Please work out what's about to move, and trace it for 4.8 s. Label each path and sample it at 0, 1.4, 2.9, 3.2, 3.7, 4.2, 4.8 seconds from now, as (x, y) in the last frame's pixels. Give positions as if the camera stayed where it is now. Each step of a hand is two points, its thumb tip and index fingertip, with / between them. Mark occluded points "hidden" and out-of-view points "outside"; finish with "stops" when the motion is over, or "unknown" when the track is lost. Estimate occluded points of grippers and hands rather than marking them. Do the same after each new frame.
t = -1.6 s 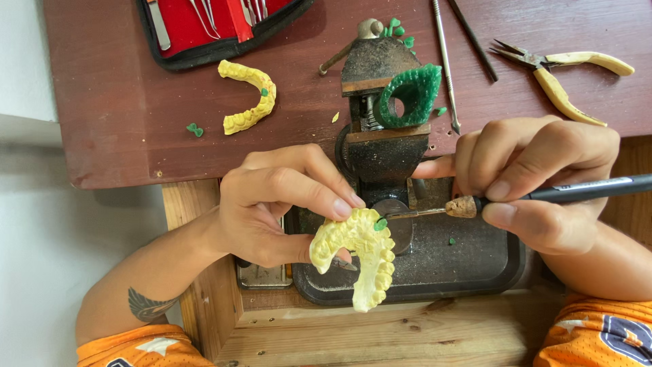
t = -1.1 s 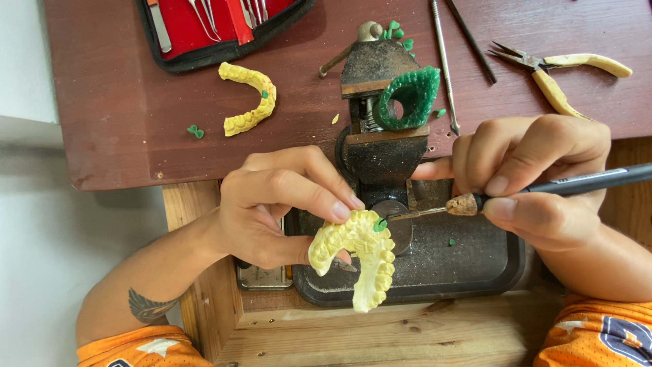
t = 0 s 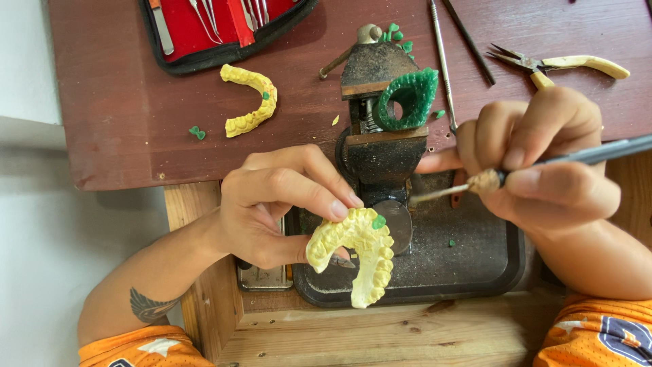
yellow dental cast with wide base and green wax tooth: (362, 238) (361, 227) stops
electric wax pen with black handle and cork collar: (532, 169) (531, 98) stops
left hand: (335, 254)/(339, 214) (346, 240)/(343, 191) (342, 236)/(347, 185) (342, 235)/(347, 182) (336, 229)/(347, 176) stops
right hand: (520, 181)/(527, 164) (526, 106)/(534, 92) stops

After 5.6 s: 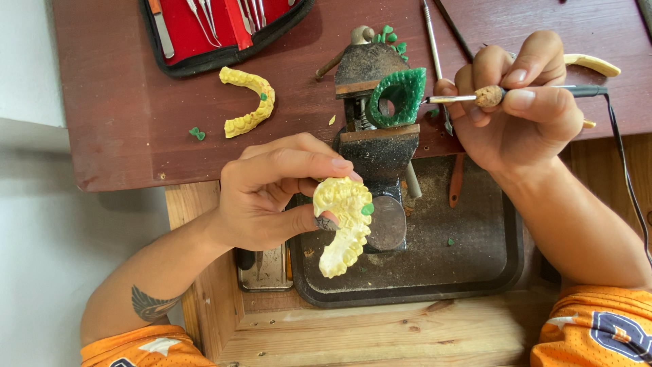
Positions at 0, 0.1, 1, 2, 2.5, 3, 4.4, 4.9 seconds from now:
electric wax pen with black handle and cork collar: (520, 94) (519, 93) (520, 93) (521, 93) (539, 155) (511, 209) (500, 219) (499, 219)
right hand: (513, 101)/(523, 84) (513, 103)/(523, 86) (513, 101)/(523, 85) (515, 102)/(523, 86) (530, 169)/(538, 149) (481, 217)/(499, 205) (474, 226)/(484, 216) (474, 226)/(481, 216)

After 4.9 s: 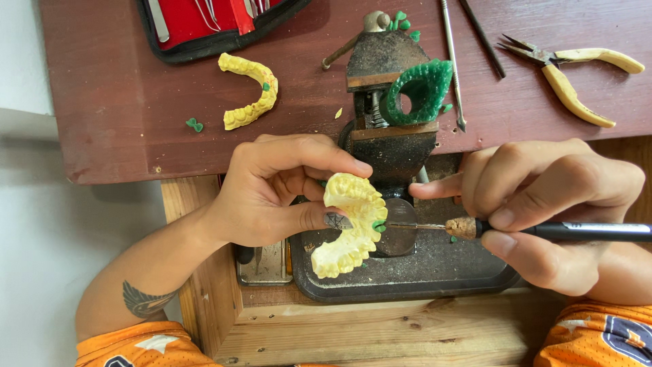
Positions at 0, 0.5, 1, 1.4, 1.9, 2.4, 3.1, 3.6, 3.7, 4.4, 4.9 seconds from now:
electric wax pen with black handle and cork collar: (525, 230) (526, 230) (526, 228) (526, 229) (526, 228) (528, 226) (532, 213) stops
right hand: (495, 236)/(505, 226) (494, 234)/(505, 231) (497, 230)/(510, 226) (496, 235)/(505, 228) (498, 232)/(504, 227) (499, 228)/(511, 224) (506, 217)/(517, 211) (497, 220)/(510, 213) stops

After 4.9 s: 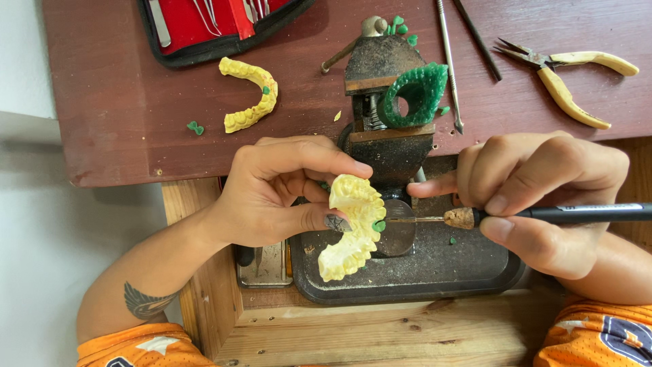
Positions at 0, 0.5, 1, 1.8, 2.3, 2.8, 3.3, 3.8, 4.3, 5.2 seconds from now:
electric wax pen with black handle and cork collar: (523, 216) (523, 216) (524, 216) (561, 87) (547, 96) (539, 96) stops
left hand: (339, 219)/(361, 168) (339, 219)/(361, 168) (336, 220)/(361, 168) (330, 221)/(344, 165) (330, 220)/(342, 162) (334, 227)/(339, 176) (339, 232)/(344, 182) (337, 234)/(343, 182) (330, 236)/(344, 187) (336, 230)/(351, 179)
right hand: (491, 218)/(504, 217) (490, 221)/(504, 216) (491, 219)/(505, 214) (563, 94)/(560, 81) (541, 107)/(544, 92) (534, 107)/(541, 89) stops

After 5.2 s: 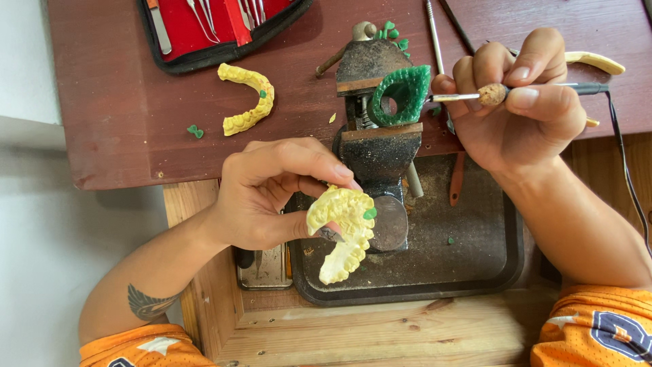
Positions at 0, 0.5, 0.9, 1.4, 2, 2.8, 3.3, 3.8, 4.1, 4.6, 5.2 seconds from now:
electric wax pen with black handle and cork collar: (522, 92) (523, 92) (523, 92) (528, 92) (515, 199) (510, 203) stops
left hand: (330, 225)/(343, 176) (329, 224)/(341, 179) (330, 223)/(343, 178) (331, 227)/(339, 180) (350, 245)/(322, 206) (354, 246)/(337, 214) stops
right hand: (515, 102)/(523, 85) (518, 100)/(522, 86) (517, 101)/(524, 86) (523, 101)/(526, 86) (488, 210)/(503, 194) (485, 209)/(499, 198) (481, 210)/(496, 199) (479, 212)/(497, 201) (480, 209)/(498, 197) stops

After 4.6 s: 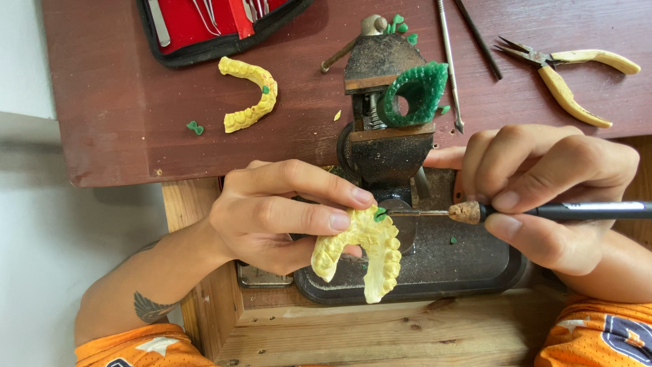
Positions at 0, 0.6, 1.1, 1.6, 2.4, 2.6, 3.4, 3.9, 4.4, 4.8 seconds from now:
yellow dental cast with wide base and green wax tooth: (371, 236) (370, 235) (370, 235) (370, 235) (370, 235) (370, 235) (369, 235) (368, 236) (365, 236) (354, 224)
electric wax pen with black handle and cork collar: (527, 211) (528, 211) (527, 207) (529, 197) (528, 196) (529, 193) (529, 191) (530, 189) (547, 156) (545, 102)
left hand: (360, 253)/(344, 223) (359, 253)/(344, 223) (361, 253)/(342, 223) (361, 252)/(342, 225) (362, 251)/(344, 225) (361, 252)/(342, 225) (360, 251)/(344, 224) (359, 252)/(342, 222) (356, 251)/(338, 214) (333, 226)/(345, 168)
right hand: (495, 216)/(516, 207) (497, 213)/(515, 203) (497, 212)/(513, 201) (501, 208)/(512, 195) (497, 203)/(513, 191) (497, 205)/(515, 187) (498, 203)/(512, 188) (499, 201)/(513, 183) (533, 163)/(534, 150) (541, 113)/(542, 96)

